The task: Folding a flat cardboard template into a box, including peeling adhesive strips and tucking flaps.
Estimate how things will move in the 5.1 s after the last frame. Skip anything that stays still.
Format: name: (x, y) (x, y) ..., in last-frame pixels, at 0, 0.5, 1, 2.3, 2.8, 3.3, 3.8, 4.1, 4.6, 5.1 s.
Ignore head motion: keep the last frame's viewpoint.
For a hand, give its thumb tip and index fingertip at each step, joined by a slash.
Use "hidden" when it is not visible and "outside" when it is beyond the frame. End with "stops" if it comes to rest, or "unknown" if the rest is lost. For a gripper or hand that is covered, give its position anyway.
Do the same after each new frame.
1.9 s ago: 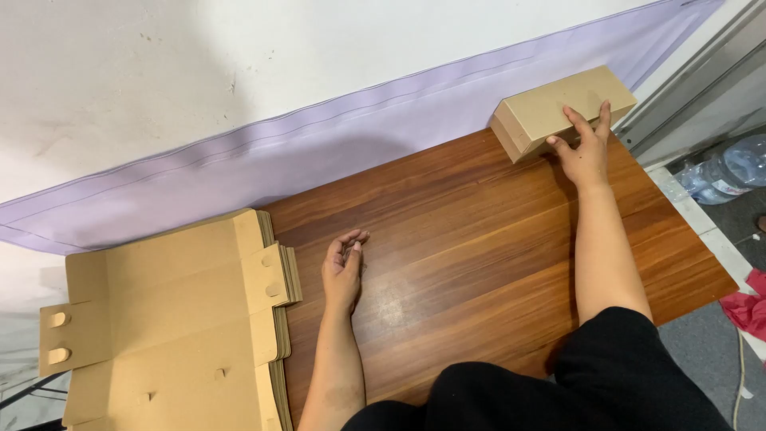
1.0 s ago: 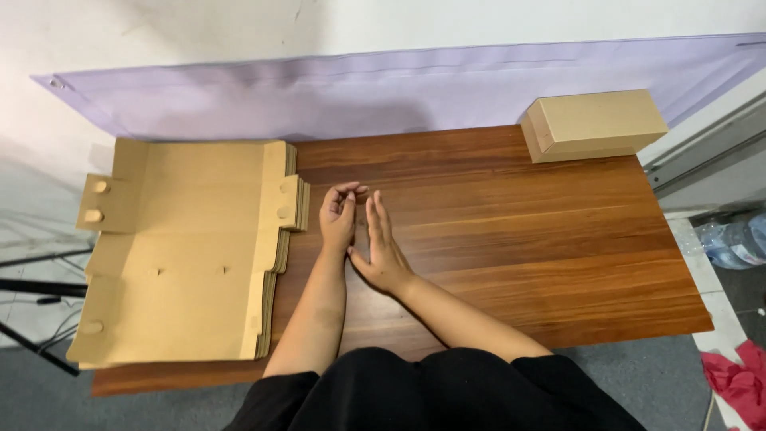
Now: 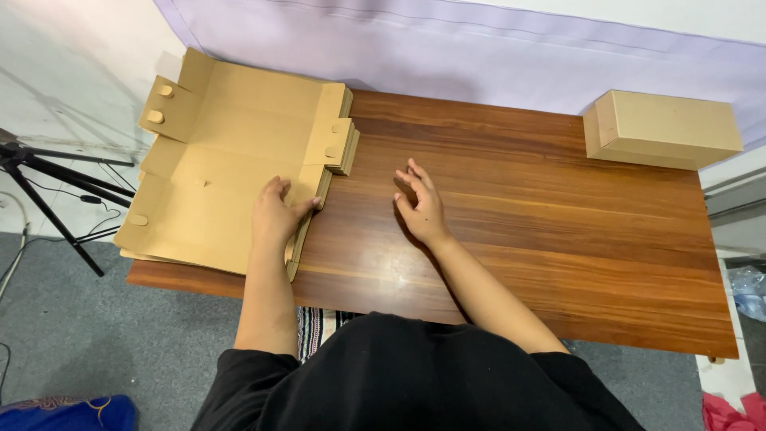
flat brown cardboard box template: (239, 168) (241, 163) (238, 161) (183, 143) (134, 136) (238, 164) (245, 167) (239, 169) (227, 166) (226, 159)
left hand: (316, 203)/(288, 184) (311, 199)/(301, 189) (268, 187)/(276, 193) (183, 194)/(206, 198) (86, 206)/(107, 195) (275, 177)/(282, 183) (288, 244)/(296, 242) (349, 259)/(354, 235) (303, 216)/(298, 199) (287, 226)/(283, 214)
right hand: (399, 196)/(397, 171) (398, 196)/(396, 173) (389, 206)/(386, 178) (314, 239)/(308, 204) (314, 239)/(307, 201) (324, 190)/(308, 192) (294, 195)/(311, 214) (292, 179)/(292, 180) (295, 160)/(289, 165) (267, 153)/(280, 148)

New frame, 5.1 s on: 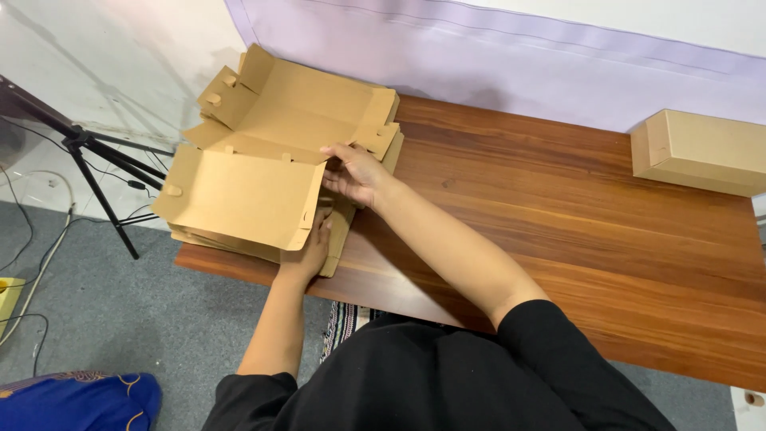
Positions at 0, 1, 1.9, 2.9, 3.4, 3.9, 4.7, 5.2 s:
flat brown cardboard box template: (275, 153) (462, 189) (531, 216) (511, 212) (510, 202) stops
left hand: (332, 222)/(327, 209) (328, 220)/(318, 197) (382, 214)/(393, 199) (447, 303)/(462, 275) (446, 268)/(441, 263) (445, 255)/(433, 250) (468, 295)/(485, 259) (479, 289)/(472, 246)
right hand: (320, 149)/(330, 145) (523, 235)/(534, 194) (526, 281)/(555, 274) (490, 302)/(491, 252) (505, 299)/(510, 264) (536, 273)/(548, 279) (487, 311)/(480, 271) (472, 308)/(494, 261)

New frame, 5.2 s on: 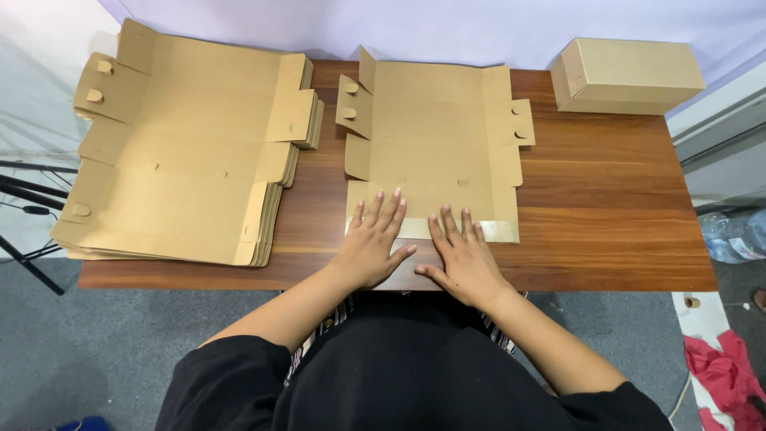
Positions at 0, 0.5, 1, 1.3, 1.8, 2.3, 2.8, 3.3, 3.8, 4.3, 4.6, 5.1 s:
left hand: (417, 248)/(406, 206) (414, 246)/(394, 202) (395, 249)/(390, 210) (363, 248)/(373, 218) (356, 170)/(355, 168) (362, 168)/(341, 134) (422, 190)/(420, 163) (417, 189)/(419, 162) (418, 185)/(419, 158) (418, 204)/(420, 160) (414, 197)/(413, 160) (413, 214)/(402, 160)
right hand: (415, 269)/(431, 218) (424, 264)/(458, 216) (471, 251)/(478, 228) (486, 233)/(497, 228) (507, 184)/(521, 165) (484, 176)/(496, 160) (482, 176)/(492, 156) (409, 194)/(429, 162) (407, 205)/(429, 162) (412, 214)/(430, 163) (413, 211)/(434, 168) (427, 217)/(440, 172)

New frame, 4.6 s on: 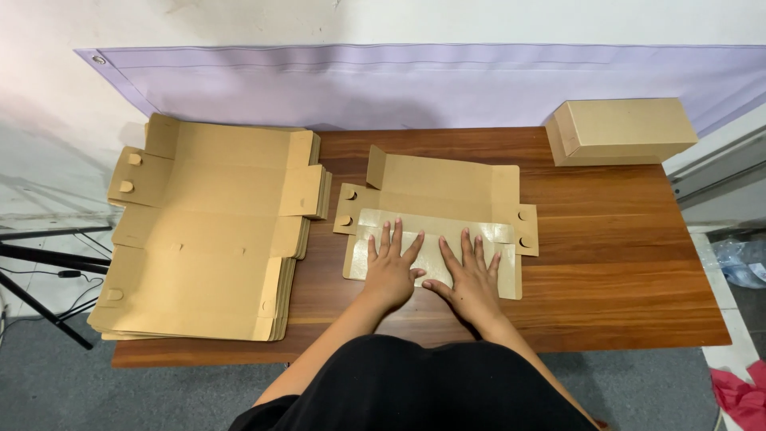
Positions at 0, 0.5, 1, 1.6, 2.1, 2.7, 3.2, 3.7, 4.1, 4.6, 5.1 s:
flat brown cardboard box template: (437, 221) (434, 224) (434, 224) (432, 216) (433, 217) (444, 219) (461, 208) (444, 188) (435, 194) stops
left hand: (424, 271)/(421, 234) (423, 287)/(410, 233) (407, 286)/(392, 232) (403, 279)/(372, 226) (402, 281)/(359, 231) (389, 266)/(360, 230) (377, 247)/(370, 234) (366, 232)/(347, 213) (400, 221)/(406, 204) (433, 233)/(422, 205) (426, 228)/(420, 204)
right hand: (424, 283)/(441, 239) (437, 287)/(447, 242) (456, 291)/(462, 245) (472, 275)/(487, 235) (473, 272)/(515, 232) (506, 252)/(528, 241) (528, 226)/(567, 217) (502, 188)/(529, 177) (487, 187)/(511, 175) (455, 203)/(477, 168) (428, 234)/(426, 204)

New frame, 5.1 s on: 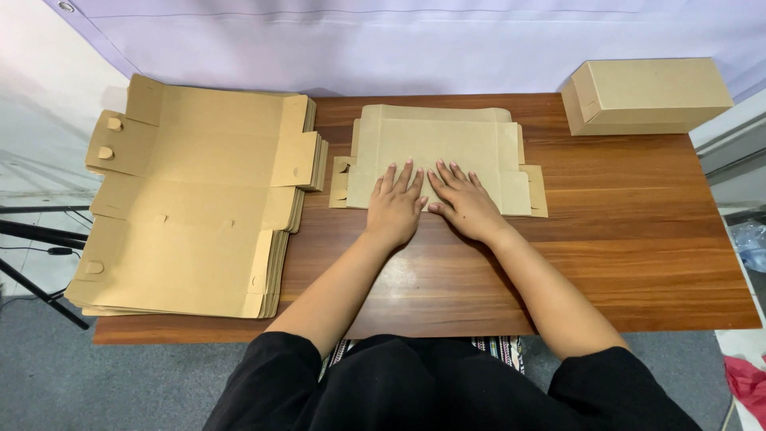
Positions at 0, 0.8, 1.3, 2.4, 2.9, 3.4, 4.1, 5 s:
flat brown cardboard box template: (437, 162) (437, 160) (437, 161) (434, 161) (435, 160) (440, 160) (455, 139) (458, 138)
left hand: (427, 198)/(421, 174) (431, 203)/(421, 173) (424, 204)/(419, 173) (411, 206)/(397, 170) (402, 201)/(389, 167) (401, 202)/(377, 161) (391, 175)/(356, 145) (378, 192)/(379, 174)
right hand: (428, 206)/(426, 174) (434, 210)/(449, 166) (455, 212)/(451, 168) (480, 209)/(504, 159) (489, 208)/(517, 163) (495, 201)/(521, 167) (525, 166)/(556, 167) (530, 174)/(558, 157)

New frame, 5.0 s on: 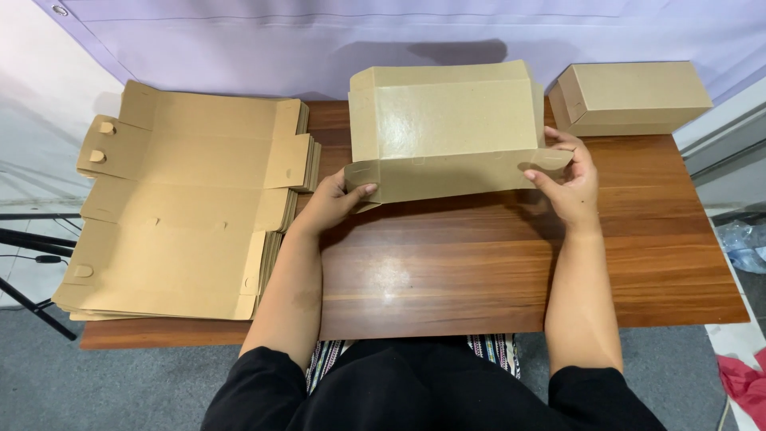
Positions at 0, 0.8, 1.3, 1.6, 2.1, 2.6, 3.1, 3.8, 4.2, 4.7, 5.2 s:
flat brown cardboard box template: (450, 138) (443, 167) (442, 174) stops
left hand: (372, 191)/(373, 174) (353, 196)/(356, 166) (340, 159)/(347, 146) (358, 178)/(343, 146) (418, 204)/(420, 173) (425, 215)/(414, 185) (427, 222)/(413, 184) (430, 230)/(419, 190) (432, 237)/(421, 191) (433, 243)/(424, 195) (427, 249)/(420, 194)
right hand: (521, 172)/(548, 154) (545, 180)/(559, 146) (531, 175)/(544, 146) (525, 184)/(535, 154) (517, 185)/(527, 158) (429, 213)/(444, 171) (415, 245)/(424, 183) (422, 253)/(423, 191) (422, 251)/(425, 191) (428, 252)/(429, 194) (445, 251)/(441, 191)

